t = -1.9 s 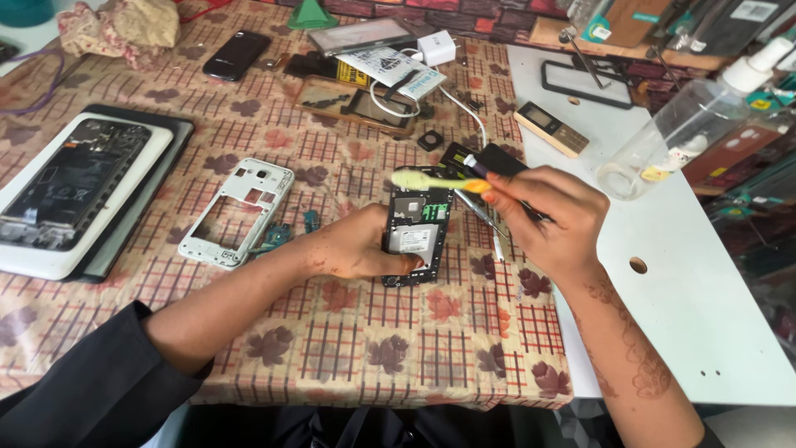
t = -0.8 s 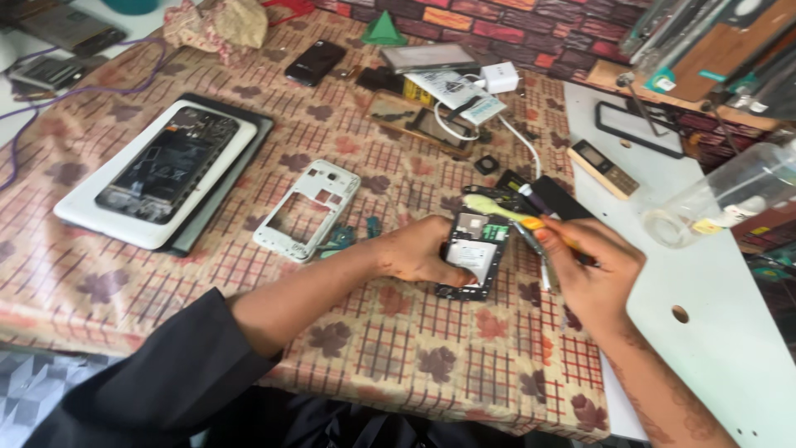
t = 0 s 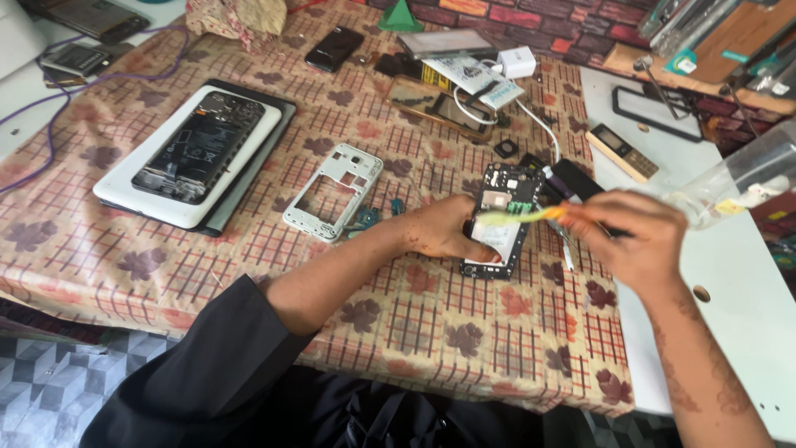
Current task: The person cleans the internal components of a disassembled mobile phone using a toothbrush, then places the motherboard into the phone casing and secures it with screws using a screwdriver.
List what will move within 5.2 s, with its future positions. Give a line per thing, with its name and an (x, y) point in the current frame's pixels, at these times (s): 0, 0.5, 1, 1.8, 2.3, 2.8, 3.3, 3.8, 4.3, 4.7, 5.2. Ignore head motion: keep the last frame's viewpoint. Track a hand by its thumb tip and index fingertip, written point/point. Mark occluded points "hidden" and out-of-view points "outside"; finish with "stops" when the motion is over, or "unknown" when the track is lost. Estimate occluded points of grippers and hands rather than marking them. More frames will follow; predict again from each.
yellow toothbrush: (552, 213) (556, 214) (563, 210) (577, 208) (549, 198) (559, 199) (565, 213) (536, 198) (543, 185) (575, 179) (560, 178)
opened black phone body: (500, 223) (500, 221) (501, 219) (499, 217) (497, 216) (497, 217) (496, 217) (493, 218) (490, 210) stops
left hand: (491, 263)/(497, 236) (491, 260)/(498, 234) (491, 260)/(499, 237) (492, 257)/(502, 240) (494, 255)/(507, 226) (491, 259)/(503, 231) (489, 257)/(499, 237) (489, 253)/(499, 226) (484, 250)/(498, 232) stops
right hand: (566, 217)/(570, 204) (569, 218)/(573, 204) (571, 213)/(579, 206) (590, 210)/(598, 201) (562, 207)/(573, 197) (572, 201)/(575, 194) (578, 217)/(581, 205) (546, 200)/(552, 191) (557, 192)/(566, 178) (587, 182)/(593, 167) (571, 184)/(577, 169)

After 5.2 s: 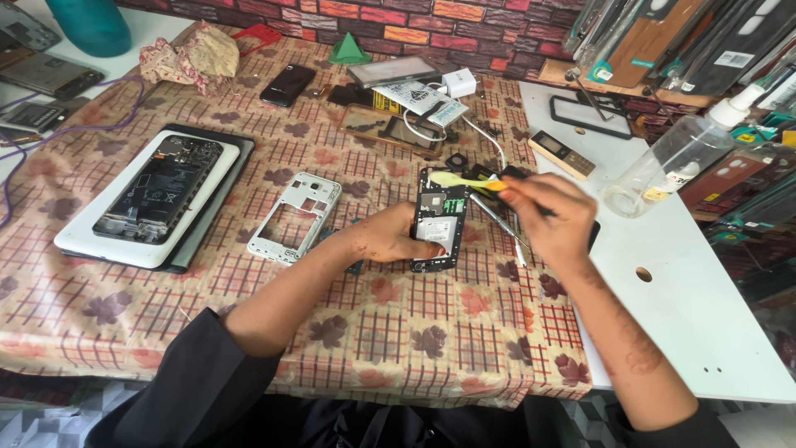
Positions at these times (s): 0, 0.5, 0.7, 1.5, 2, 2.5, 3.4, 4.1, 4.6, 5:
yellow toothbrush: (495, 185) (490, 188) (497, 186) (507, 188) (512, 196) (521, 192) (513, 208) (507, 231) (506, 235) (487, 241)
left hand: (437, 257)/(445, 244) (437, 256)/(446, 241) (436, 257)/(442, 242) (437, 256)/(445, 239) (437, 258)/(445, 244) (437, 259)/(444, 243) (436, 257)/(445, 237) (437, 257)/(443, 238) (442, 245)/(445, 232) (441, 227)/(441, 234)
right hand: (505, 190)/(508, 176) (500, 196)/(504, 179) (505, 190)/(510, 176) (517, 195)/(521, 181) (522, 198)/(527, 183) (532, 194)/(539, 181) (522, 208)/(524, 198) (523, 237)/(517, 221) (522, 239)/(514, 223) (497, 247)/(493, 232)

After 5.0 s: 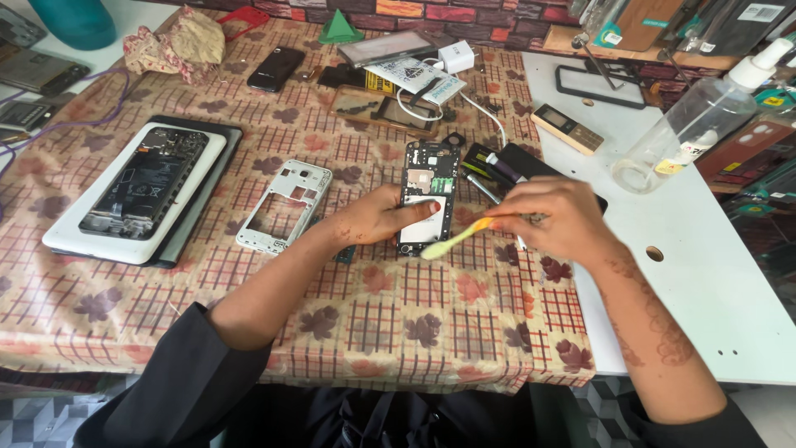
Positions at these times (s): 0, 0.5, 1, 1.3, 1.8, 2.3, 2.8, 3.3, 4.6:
yellow toothbrush: (483, 223) (492, 221) (504, 210) (510, 195) (505, 212) (494, 218) (456, 229) (445, 241) (449, 230)
left hand: (434, 209)/(436, 216) (431, 210)/(421, 222) (434, 213)/(415, 229) (432, 211)/(416, 229) (432, 211)/(417, 227) (430, 208)/(420, 224) (429, 210)/(418, 225) (429, 211)/(419, 225) (422, 216)/(408, 115)
right hand: (493, 228)/(489, 213) (505, 226)/(499, 210) (519, 214)/(513, 199) (525, 200)/(524, 186) (521, 217)/(515, 201) (510, 224)/(506, 206) (470, 232)/(472, 222) (457, 246)/(468, 235) (466, 235)/(465, 221)

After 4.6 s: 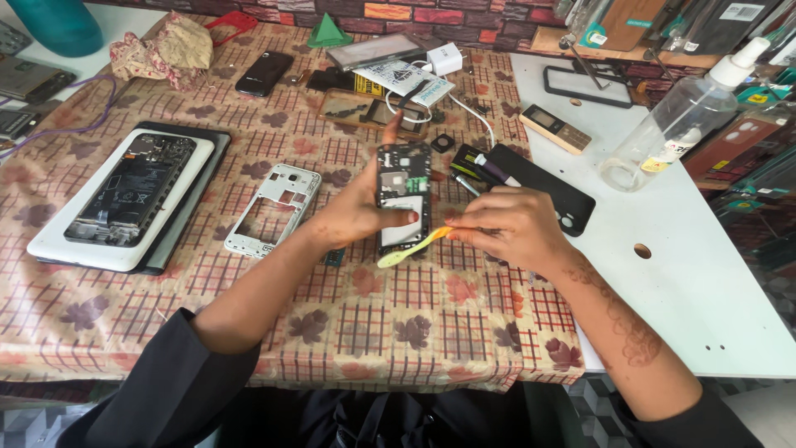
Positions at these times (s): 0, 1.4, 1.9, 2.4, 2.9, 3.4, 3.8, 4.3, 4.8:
yellow toothbrush: (440, 233) (444, 195) (435, 208) (481, 214) (450, 211) (468, 212) (479, 204) (544, 174) (541, 188)
opened black phone body: (404, 199) (397, 202) (402, 203) (404, 206) (409, 207) (408, 207) (408, 211) (408, 239) (412, 261)
left hand: (413, 219)/(397, 119) (369, 133)/(415, 149) (371, 136)/(417, 153) (380, 143)/(417, 155) (390, 148)/(419, 152) (390, 150)/(420, 153) (402, 177)/(422, 154) (415, 220)/(428, 184) (343, 198)/(340, 185)
right hand: (457, 237)/(456, 223) (458, 200)/(464, 187) (449, 216)/(452, 202) (494, 223)/(493, 207) (461, 211)/(463, 206) (482, 215)/(476, 207) (491, 208)/(487, 195) (554, 176)/(558, 178) (545, 169)/(557, 169)

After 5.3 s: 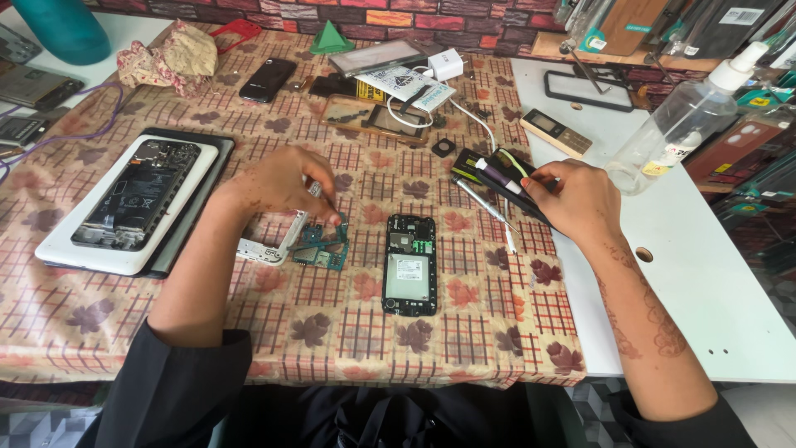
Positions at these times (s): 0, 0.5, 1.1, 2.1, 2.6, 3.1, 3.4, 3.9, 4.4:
yellow toothbrush: (529, 182) (537, 190) (544, 199) stops
narrow blue L-shaped circuit board: (322, 245) (322, 246) (332, 251) (423, 243) (439, 278) (424, 283) stops
left hand: (331, 226)/(333, 205) (335, 242)/(340, 215) (344, 236)/(348, 217) (403, 245)/(406, 235) (411, 258)/(420, 224) (407, 263)/(417, 223) (397, 290)/(418, 233) (398, 294)/(428, 211) (395, 300)/(435, 207)
right hand: (526, 183)/(535, 180) (513, 187)/(524, 182) (433, 277)/(420, 229) (436, 268)/(443, 235) (459, 271)/(433, 265) (433, 300)/(428, 268) (436, 322)/(428, 273) (445, 309)/(427, 243) (445, 312)/(426, 247)

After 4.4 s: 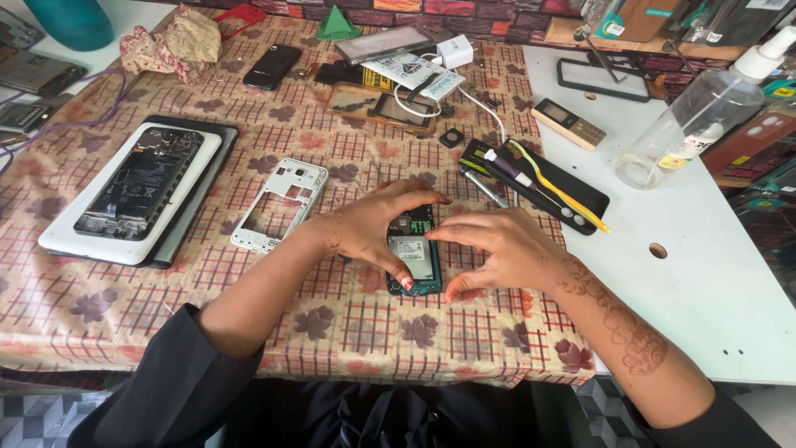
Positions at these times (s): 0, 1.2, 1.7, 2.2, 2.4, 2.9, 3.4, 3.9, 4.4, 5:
white phone midframe: (281, 205) (281, 205) (281, 205) (281, 205) (281, 205) (281, 205) (281, 205) (286, 210) (393, 222) (408, 251)
blue motherboard with metal slots: hidden (341, 240) (376, 229) (408, 219) (405, 223) (408, 222) (405, 219) (405, 219) hidden hidden
left hand: (402, 292)/(443, 198) (335, 238)/(349, 199) (372, 221)/(370, 199) (399, 203)/(400, 185) (395, 209)/(396, 192) (396, 236)/(398, 197) (385, 189)/(372, 151) (314, 223)/(307, 155) (417, 230)/(403, 143) (408, 255)/(400, 194)
right hand: (452, 305)/(433, 238) (446, 299)/(430, 223) (443, 282)/(432, 216) (443, 266)/(431, 212) (442, 265)/(432, 213) (441, 270)/(435, 226) (436, 261)/(445, 176) (432, 267)/(430, 218) (433, 248)/(443, 180) (462, 222)/(450, 199)

